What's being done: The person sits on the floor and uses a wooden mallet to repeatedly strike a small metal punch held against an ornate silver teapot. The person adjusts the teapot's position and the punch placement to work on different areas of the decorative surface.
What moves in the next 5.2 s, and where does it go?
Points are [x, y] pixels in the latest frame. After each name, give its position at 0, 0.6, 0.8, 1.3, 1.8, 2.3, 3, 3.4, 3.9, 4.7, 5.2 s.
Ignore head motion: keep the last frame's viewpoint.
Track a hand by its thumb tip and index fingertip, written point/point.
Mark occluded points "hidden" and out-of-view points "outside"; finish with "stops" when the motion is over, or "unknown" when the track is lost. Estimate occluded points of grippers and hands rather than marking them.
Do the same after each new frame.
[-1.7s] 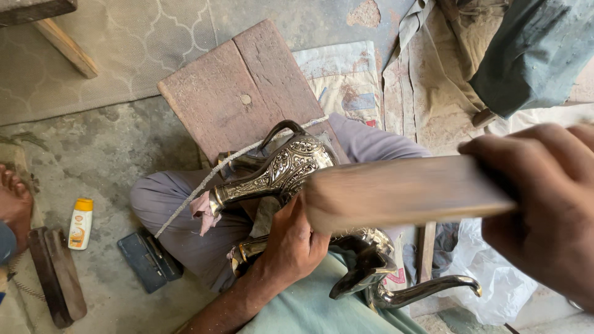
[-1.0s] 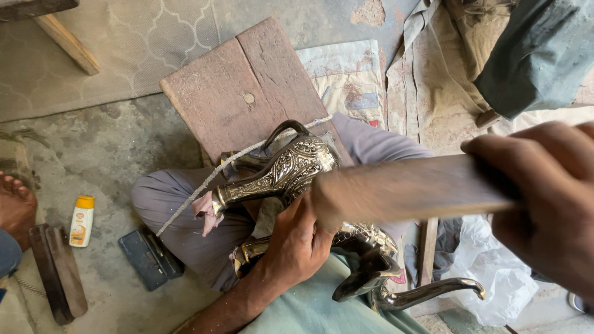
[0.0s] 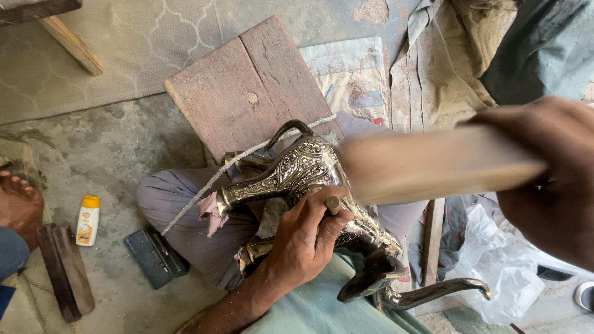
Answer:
flat wooden mallet: [450, 164] [423, 176] [476, 175] [445, 203] [343, 221] [352, 237] [360, 239] [359, 240] [371, 228] [389, 208] [367, 223]
small metal punch: [334, 205] [337, 203] [251, 206] [305, 223] hidden hidden hidden hidden hidden hidden hidden
left hand: [349, 216]/[342, 198] [344, 209]/[343, 199] [277, 207]/[266, 196] [322, 229]/[307, 208] [317, 227]/[309, 213] [320, 225]/[306, 209] [325, 222]/[312, 207] [323, 223]/[311, 209] [322, 225]/[310, 212] [324, 227]/[311, 206] [325, 231]/[309, 212]
right hand: [474, 168]/[449, 114] [500, 183]/[467, 130] [533, 198]/[509, 147] [523, 214]/[502, 159] [440, 229]/[401, 163] [453, 243]/[394, 180] [450, 255]/[403, 180] [437, 238]/[406, 182] [471, 241]/[425, 177] [491, 231]/[430, 164] [452, 226]/[413, 166]

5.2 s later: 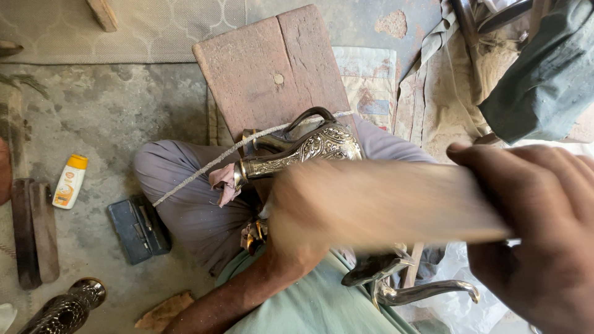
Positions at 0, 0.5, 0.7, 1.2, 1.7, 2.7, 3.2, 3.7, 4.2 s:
flat wooden mallet: [399, 204] [401, 218] [402, 230] [403, 210] [410, 202] [422, 219] [396, 192] [409, 190] [412, 197]
right hand: [478, 215]/[459, 152] [488, 223]/[451, 155] [484, 234]/[453, 158] [474, 220]/[453, 165] [479, 221]/[455, 154] [499, 228]/[479, 164] [480, 212]/[441, 144] [477, 206]/[449, 149] [495, 212]/[457, 148]

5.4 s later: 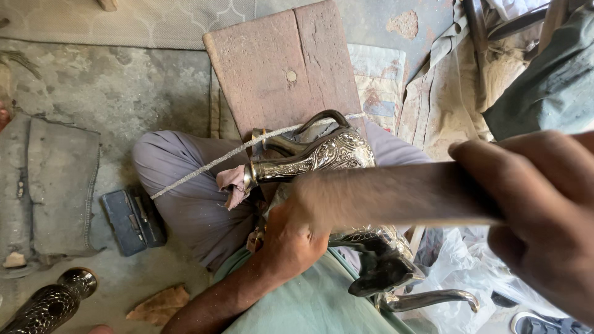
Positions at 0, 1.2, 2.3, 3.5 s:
flat wooden mallet: [408, 196] [429, 176] [398, 157] [503, 242]
small metal punch: hidden [331, 186] [347, 193] [202, 180]
left hand: [339, 213]/[334, 193] [343, 198]/[335, 183] [348, 204]/[353, 187] [230, 183]/[208, 171]
right hand: [493, 210]/[468, 150] [508, 214]/[480, 154] [454, 176]/[458, 149] [465, 242]/[467, 236]

